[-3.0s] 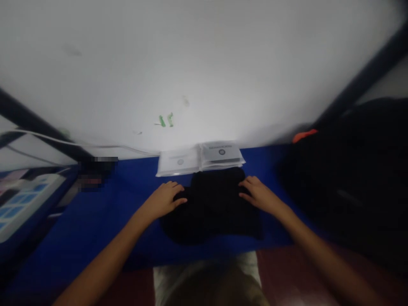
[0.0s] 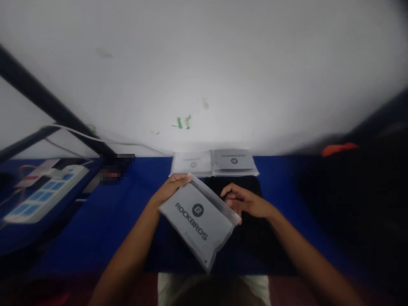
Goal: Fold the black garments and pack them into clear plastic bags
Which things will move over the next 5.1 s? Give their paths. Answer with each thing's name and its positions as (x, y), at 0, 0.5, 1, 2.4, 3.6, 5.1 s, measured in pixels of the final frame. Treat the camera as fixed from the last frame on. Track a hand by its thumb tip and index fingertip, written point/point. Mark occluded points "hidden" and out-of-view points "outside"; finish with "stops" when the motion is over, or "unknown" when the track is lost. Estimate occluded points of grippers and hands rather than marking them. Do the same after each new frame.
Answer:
frosted ROCKBROS plastic bag: (199, 220) (214, 233) (218, 189) (191, 162) stops
black garment: hidden hidden (225, 192) (239, 215) (234, 216) (217, 220)
left hand: (193, 178)/(193, 187) (208, 187)/(207, 198) (181, 179)/(210, 188) (179, 164)/(170, 154) (224, 201)/(214, 206) (174, 204)/(174, 204)
right hand: (227, 203)/(223, 198) (227, 232)/(223, 231) (232, 195)/(225, 188) (232, 199)/(226, 188) (248, 195)/(243, 189) (263, 218)/(262, 212)

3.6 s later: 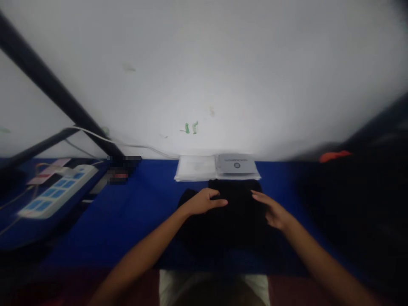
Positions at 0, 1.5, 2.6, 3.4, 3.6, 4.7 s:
frosted ROCKBROS plastic bag: (237, 165) (237, 165) (237, 165) (237, 165) (237, 165) (238, 237)
black garment: (237, 217) (220, 222) (232, 219) (239, 188) stops
left hand: (228, 202)/(219, 207) (180, 203)/(180, 204) (211, 201)/(207, 199) (227, 209)/(226, 204) (225, 200)/(223, 201) (229, 204)/(225, 213)
right hand: (251, 197)/(246, 192) (265, 220)/(264, 214) (257, 205)/(255, 199) (238, 180)/(234, 182) (240, 178)/(237, 178) (230, 198)/(232, 205)

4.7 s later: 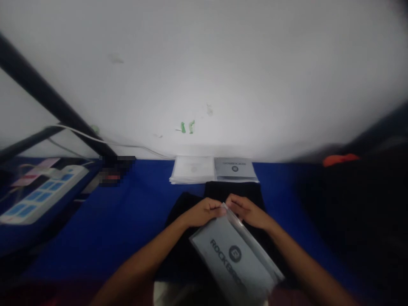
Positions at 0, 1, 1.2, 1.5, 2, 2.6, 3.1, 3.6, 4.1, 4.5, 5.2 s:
frosted ROCKBROS plastic bag: (236, 255) (217, 231) (222, 239) (223, 231) (227, 189) (206, 164) (194, 168) stops
black garment: hidden hidden hidden hidden (253, 192) (233, 204) (239, 223) (238, 228) (252, 238) (250, 239) (222, 231)
left hand: (227, 211)/(222, 220) (208, 187)/(206, 195) (216, 195)/(212, 204) (206, 185)/(210, 195) (211, 195)/(208, 203) (194, 170)/(192, 175) (185, 172)/(178, 167) (224, 218)/(220, 215) (252, 230)/(256, 221) (260, 238)/(254, 222) (179, 213)/(167, 216)
right hand: (228, 203)/(230, 211) (236, 214)/(230, 210) (235, 239)/(225, 228) (237, 231)/(226, 224) (249, 188)/(249, 185) (241, 198)/(237, 184) (243, 214)/(232, 194) (256, 202)/(250, 197) (261, 214)/(254, 205) (256, 218)/(252, 207) (266, 219)/(263, 205)

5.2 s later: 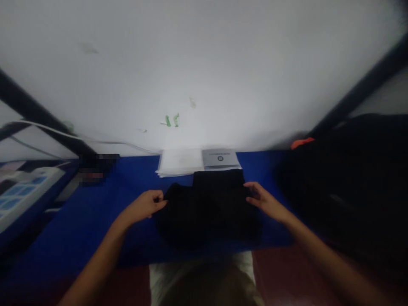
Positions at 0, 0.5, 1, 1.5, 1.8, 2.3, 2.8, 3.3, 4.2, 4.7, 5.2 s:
frosted ROCKBROS plastic bag: (221, 159) (221, 159) (221, 159) (221, 159) (221, 159) (221, 159) (220, 159) (231, 161) (215, 233) (197, 213) (196, 213)
left hand: (169, 202)/(157, 206) (196, 216)/(202, 204) (197, 176)/(193, 178) (193, 195)/(191, 193) (183, 240)/(188, 227) (207, 215)/(211, 199) (205, 221)/(209, 195) (204, 216)/(208, 196) (208, 185)/(206, 191) (190, 174)/(189, 180) (187, 173)/(185, 178)
right hand: (247, 198)/(245, 187) (248, 210)/(242, 200) (241, 173)/(240, 173) (236, 196)/(232, 191) (248, 219)/(248, 219) (228, 197)/(227, 198) (221, 166)/(219, 166) (236, 160)/(237, 161) (215, 198)/(218, 203) (214, 206)/(222, 211) (217, 204)/(212, 200)

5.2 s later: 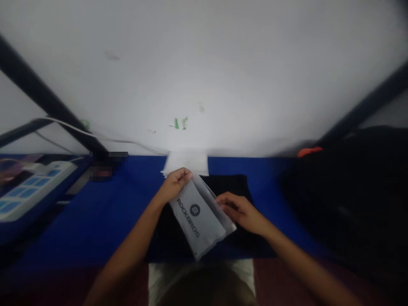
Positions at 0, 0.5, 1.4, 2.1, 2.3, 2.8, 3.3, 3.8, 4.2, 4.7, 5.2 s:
frosted ROCKBROS plastic bag: (200, 215) (203, 219) (209, 183) (189, 161) (187, 163) stops
black garment: hidden (210, 215) (233, 188) (230, 212) (231, 214) (228, 211) (231, 211) (227, 214) (212, 215) stops
left hand: (193, 175)/(190, 180) (197, 178)/(196, 183) (188, 186)/(183, 191) (178, 160)/(176, 162) (175, 159)/(170, 157) (216, 198)/(214, 196) (225, 199)/(222, 188) (218, 195)/(218, 194) (165, 202)/(167, 194) (202, 209)/(209, 200) (200, 182)/(197, 179)
right hand: (221, 208)/(215, 203) (211, 224)/(206, 216) (229, 189)/(227, 179) (235, 199)/(225, 186) (235, 202)/(225, 190) (236, 196)/(229, 188) (244, 193)/(240, 189) (240, 205)/(235, 192) (249, 199)/(245, 189) (251, 209)/(245, 198) (240, 178)/(239, 177)

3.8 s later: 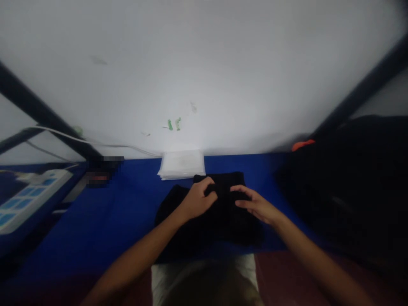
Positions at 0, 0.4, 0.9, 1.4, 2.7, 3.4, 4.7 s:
black garment: (224, 211) (210, 214) stops
left hand: (214, 193)/(214, 192) (163, 204)/(164, 196) (200, 208)/(206, 199) (197, 181)/(194, 179) (196, 216)/(200, 203) (201, 212)/(201, 194) (210, 202)/(211, 185)
right hand: (237, 201)/(231, 189) (245, 195)/(242, 185) (248, 205)/(242, 195) (237, 175)/(236, 174) (235, 215)/(242, 221) (226, 202)/(228, 186) unknown

